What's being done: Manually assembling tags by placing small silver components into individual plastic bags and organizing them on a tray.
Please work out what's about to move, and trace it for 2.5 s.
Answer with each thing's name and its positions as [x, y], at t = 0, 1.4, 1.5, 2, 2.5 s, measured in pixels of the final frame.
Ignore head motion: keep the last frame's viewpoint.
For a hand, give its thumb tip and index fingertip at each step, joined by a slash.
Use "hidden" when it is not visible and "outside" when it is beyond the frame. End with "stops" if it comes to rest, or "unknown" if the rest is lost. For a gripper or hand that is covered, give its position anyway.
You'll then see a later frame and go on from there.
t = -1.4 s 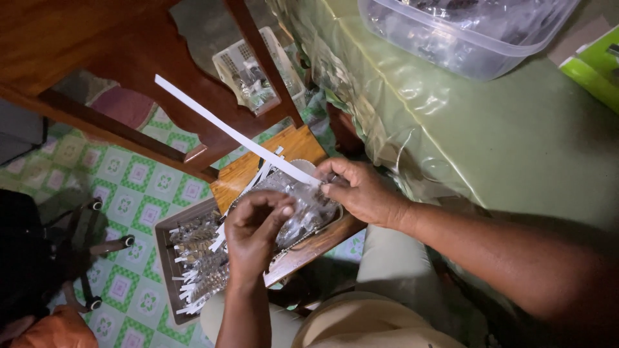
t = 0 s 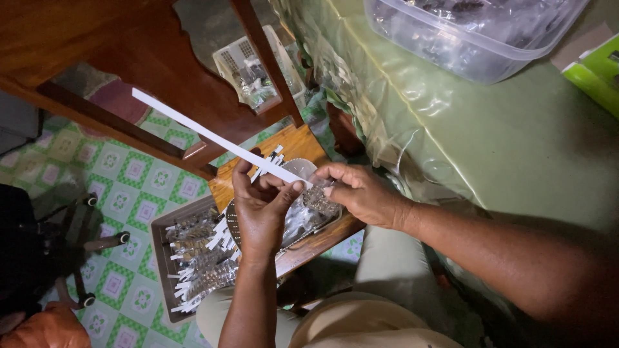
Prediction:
long white paper strip: [221, 141] [213, 147] [213, 147] [222, 145] [239, 144]
left hand: [302, 184]/[257, 155] [314, 185]/[272, 159] [313, 184]/[271, 158] [313, 186]/[273, 158] [234, 193]/[213, 178]
right hand: [324, 188]/[311, 176] [322, 192]/[321, 182] stops

